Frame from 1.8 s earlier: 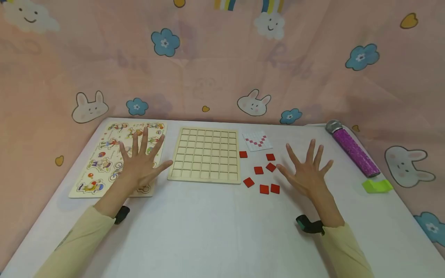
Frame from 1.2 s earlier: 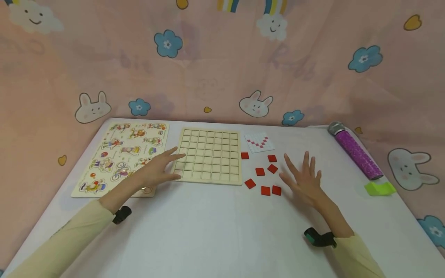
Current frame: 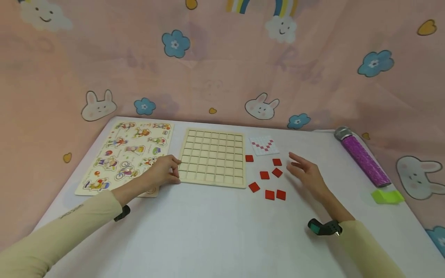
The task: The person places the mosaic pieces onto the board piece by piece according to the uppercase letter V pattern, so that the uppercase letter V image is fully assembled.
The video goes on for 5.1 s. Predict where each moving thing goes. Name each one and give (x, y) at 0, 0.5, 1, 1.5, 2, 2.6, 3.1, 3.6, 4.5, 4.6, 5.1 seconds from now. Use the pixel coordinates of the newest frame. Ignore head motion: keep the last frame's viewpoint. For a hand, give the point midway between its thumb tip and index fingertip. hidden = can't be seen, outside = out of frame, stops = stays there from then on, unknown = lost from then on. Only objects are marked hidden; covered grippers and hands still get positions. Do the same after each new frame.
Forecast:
red square mosaic tile: (277, 162) (277, 162) (277, 162) (278, 161) (278, 161) (272, 166) (259, 167) (242, 167) (221, 170) (220, 170) (215, 170)
right hand: (294, 158) (287, 161) (286, 159) (287, 159) (288, 158) (283, 162) (269, 163) (251, 165) (231, 166) (229, 167) (225, 167)

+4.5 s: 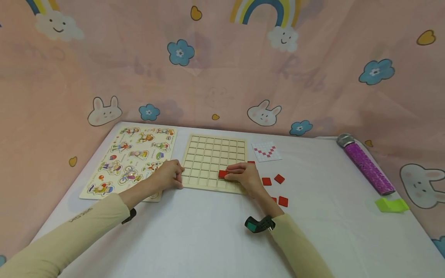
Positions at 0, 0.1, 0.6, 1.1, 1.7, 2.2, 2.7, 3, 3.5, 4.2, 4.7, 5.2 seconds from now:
red square mosaic tile: (223, 175) (222, 174) (218, 175) (215, 175) stops
red square mosaic tile: (279, 178) (279, 178) (279, 178) (279, 178) (279, 178) (279, 178) (279, 178) (279, 178) (279, 178) (279, 176) (273, 175) (264, 173)
right hand: (233, 171) (231, 172) (227, 173) (224, 172) (224, 172) (244, 167) (283, 170) (291, 173) (289, 176) (290, 172) (283, 171) (273, 170)

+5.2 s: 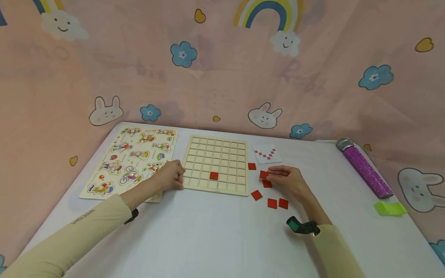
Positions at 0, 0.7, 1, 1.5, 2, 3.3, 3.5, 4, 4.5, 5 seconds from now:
red square mosaic tile: (264, 175) (248, 171) (243, 169) (232, 166) (222, 166) (210, 167) (211, 167) (208, 167) stops
right hand: (273, 172) (258, 168) (253, 166) (242, 164) (231, 163) (219, 165) stops

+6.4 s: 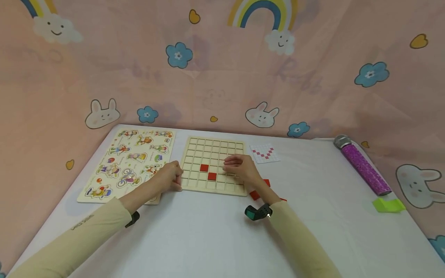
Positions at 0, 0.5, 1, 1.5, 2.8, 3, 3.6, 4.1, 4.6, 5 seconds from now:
red square mosaic tile: (250, 166) (250, 166) (250, 166) (249, 166) (249, 167) (248, 166) (240, 165) (233, 162) (227, 160) (222, 159)
right hand: (230, 164) (251, 163) (261, 165) (259, 164) (258, 165) (258, 164) (250, 162) (242, 159) (237, 157) (232, 156)

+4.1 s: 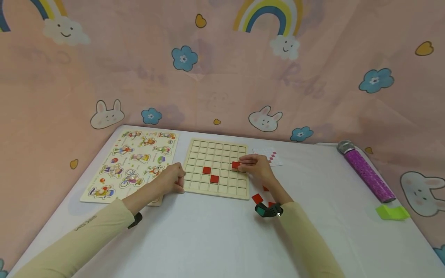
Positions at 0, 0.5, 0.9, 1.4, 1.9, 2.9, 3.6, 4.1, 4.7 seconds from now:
red square mosaic tile: (236, 165) (230, 163) (225, 161) (220, 162) (214, 161) (203, 163) (201, 163) stops
right hand: (245, 162) (240, 159) (234, 159) (228, 159) (223, 159) (212, 160) stops

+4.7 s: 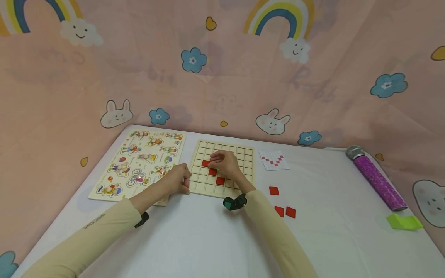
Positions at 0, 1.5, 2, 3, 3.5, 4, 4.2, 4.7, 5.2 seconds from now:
right hand: (216, 161) (274, 172) (282, 187) (283, 189) (283, 187) (279, 189) (278, 188) (279, 188) (280, 185)

